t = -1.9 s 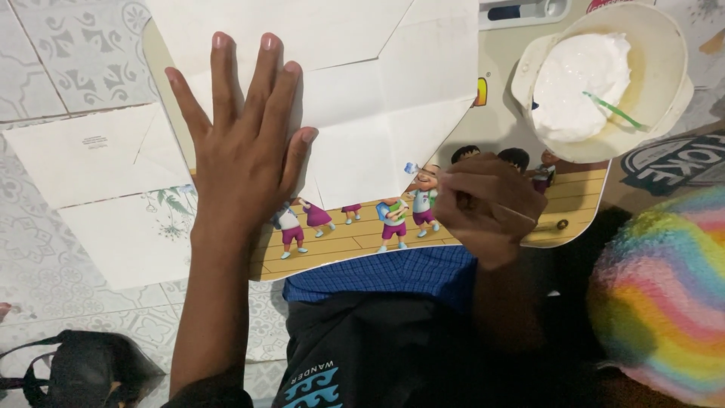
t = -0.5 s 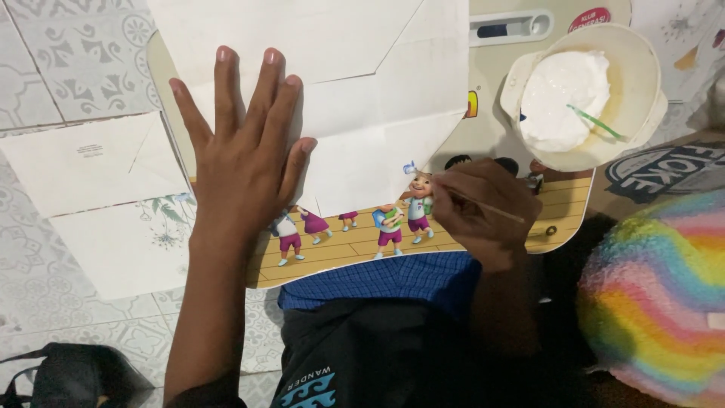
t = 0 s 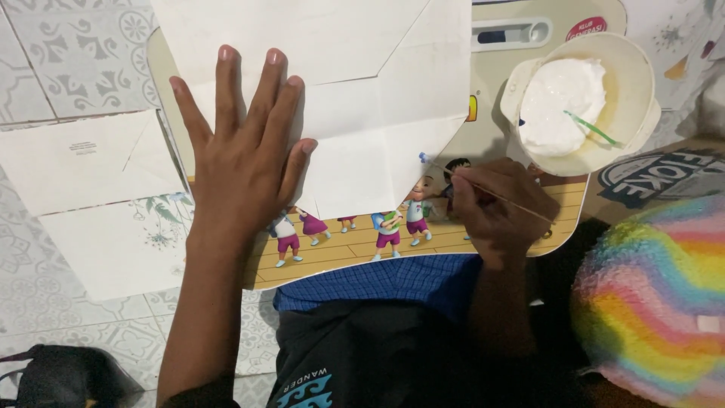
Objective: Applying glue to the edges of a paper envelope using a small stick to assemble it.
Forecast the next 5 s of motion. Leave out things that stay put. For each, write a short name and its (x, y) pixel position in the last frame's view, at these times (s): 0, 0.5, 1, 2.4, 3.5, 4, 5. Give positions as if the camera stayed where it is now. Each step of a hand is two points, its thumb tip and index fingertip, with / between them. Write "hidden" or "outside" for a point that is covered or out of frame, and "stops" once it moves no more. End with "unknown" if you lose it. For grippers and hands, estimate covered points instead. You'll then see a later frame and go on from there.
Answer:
thin wooden glue stick with blue tip: (486, 189) (479, 197) (478, 203) (480, 190) (481, 184) (478, 187) (591, 163)
right hand: (455, 172)/(465, 171) (450, 191)/(445, 197) (446, 184)/(453, 192) (449, 184)/(443, 186) (454, 168)/(460, 171) (453, 170)/(449, 177) (564, 140)/(575, 144)

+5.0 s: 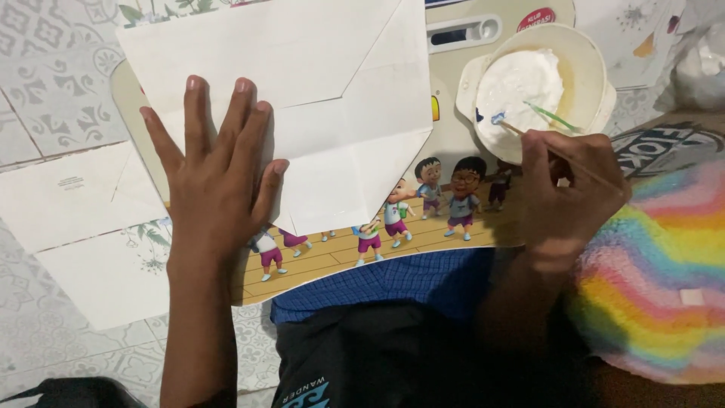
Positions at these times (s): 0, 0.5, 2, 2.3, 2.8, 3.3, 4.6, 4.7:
thin wooden glue stick with blue tip: (556, 153) (588, 163) (453, 189) (465, 182) (468, 186) (462, 189) stops
left hand: (284, 154)/(267, 99) (283, 157)/(267, 107) (285, 158)/(269, 107) (285, 159)/(268, 109) (285, 161)/(267, 111) (286, 162)/(271, 111) stops
right hand: (529, 132)/(539, 136) (584, 144)/(577, 143) (427, 178)/(427, 189) (440, 171)/(437, 178) (447, 174)/(449, 175) (437, 181)/(431, 182) (443, 168)/(448, 182) (439, 168)/(445, 183)

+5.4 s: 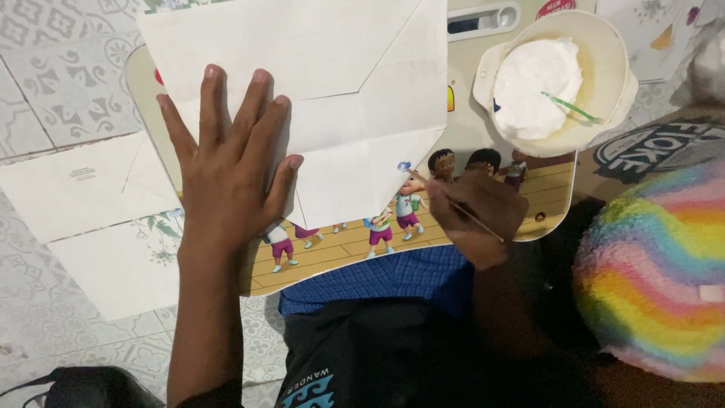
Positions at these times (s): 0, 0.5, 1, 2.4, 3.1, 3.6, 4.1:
thin wooden glue stick with blue tip: (452, 202) (452, 200) (452, 206) (443, 204) (459, 193) (463, 193) (467, 190)
right hand: (428, 185)/(430, 193) (423, 189)/(433, 196) (429, 184)/(440, 193) (419, 186)/(437, 199) (437, 177)/(438, 184) (445, 175)/(436, 184) (453, 169)/(439, 178)

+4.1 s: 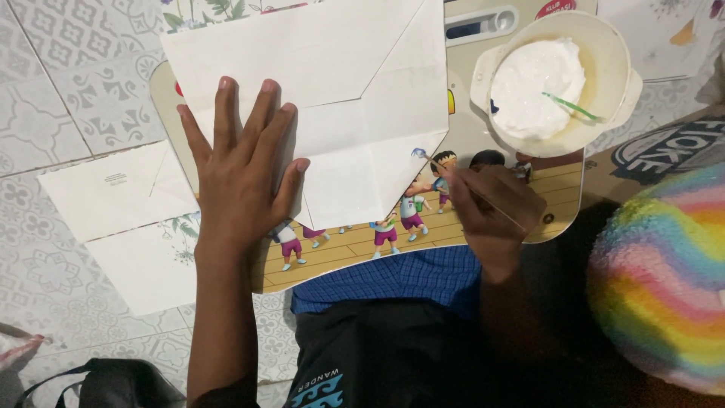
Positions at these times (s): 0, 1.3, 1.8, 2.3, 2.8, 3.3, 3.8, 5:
thin wooden glue stick with blue tip: (470, 189) (472, 189) (459, 194) (450, 205) (447, 205) (460, 201) (444, 214) (477, 192)
right hand: (457, 170)/(440, 178) (452, 170)/(455, 175) (441, 180)/(440, 191) (426, 186)/(444, 200) (424, 187)/(429, 193) (437, 183)/(444, 184) (419, 195)/(422, 200) (452, 176)/(455, 182)

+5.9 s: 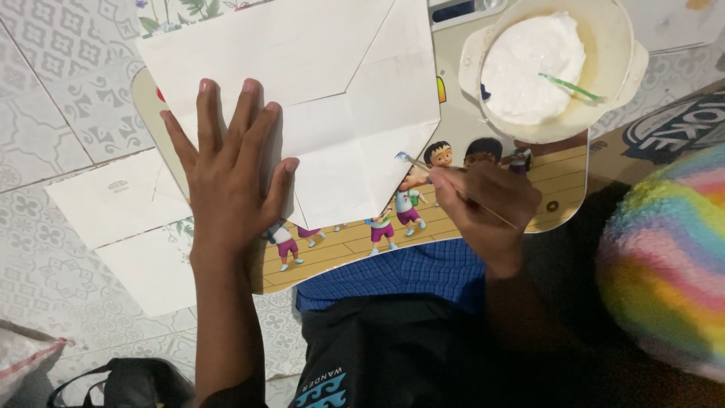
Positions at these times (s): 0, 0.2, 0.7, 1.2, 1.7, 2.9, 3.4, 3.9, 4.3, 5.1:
thin wooden glue stick with blue tip: (459, 192) (455, 188) (461, 184) (454, 209) (574, 147) (416, 174) (301, 180) (306, 169) (300, 169) (295, 173)
white paper envelope with open flap: (296, 102) (296, 101) (297, 101) (299, 100) (299, 103) (317, 116) (309, 120) (312, 124) (319, 123) (312, 124)
left hand: (298, 152)/(277, 106) (298, 152)/(276, 106) (298, 153)/(276, 105) (299, 152)/(278, 104) (294, 155)/(281, 109) (247, 178)/(224, 138) (233, 176)/(224, 141) (239, 175)/(231, 140) (237, 184)/(233, 141) (236, 182)/(233, 145)
right hand: (437, 172)/(448, 190) (438, 168)/(445, 188) (439, 167)/(445, 163) (420, 193)/(431, 198) (552, 125)/(558, 131) (392, 171)/(388, 194) (280, 195)/(287, 194) (286, 179)/(291, 178) (282, 179)/(286, 177) (276, 182)/(282, 180)

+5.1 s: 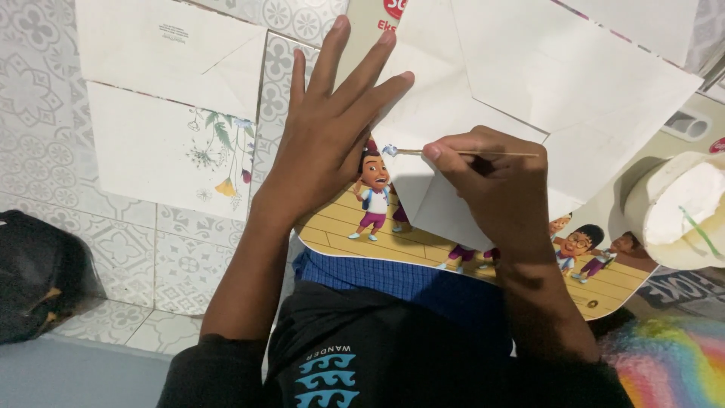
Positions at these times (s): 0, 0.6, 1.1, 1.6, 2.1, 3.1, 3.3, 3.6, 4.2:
right hand: (433, 148)/(439, 150) (434, 152)/(437, 154) (428, 152)/(433, 150) (437, 152)/(443, 156) (433, 150)/(437, 153) (433, 151)/(437, 153) (440, 162)/(445, 167) (434, 150)/(437, 152) (435, 161)/(438, 160)

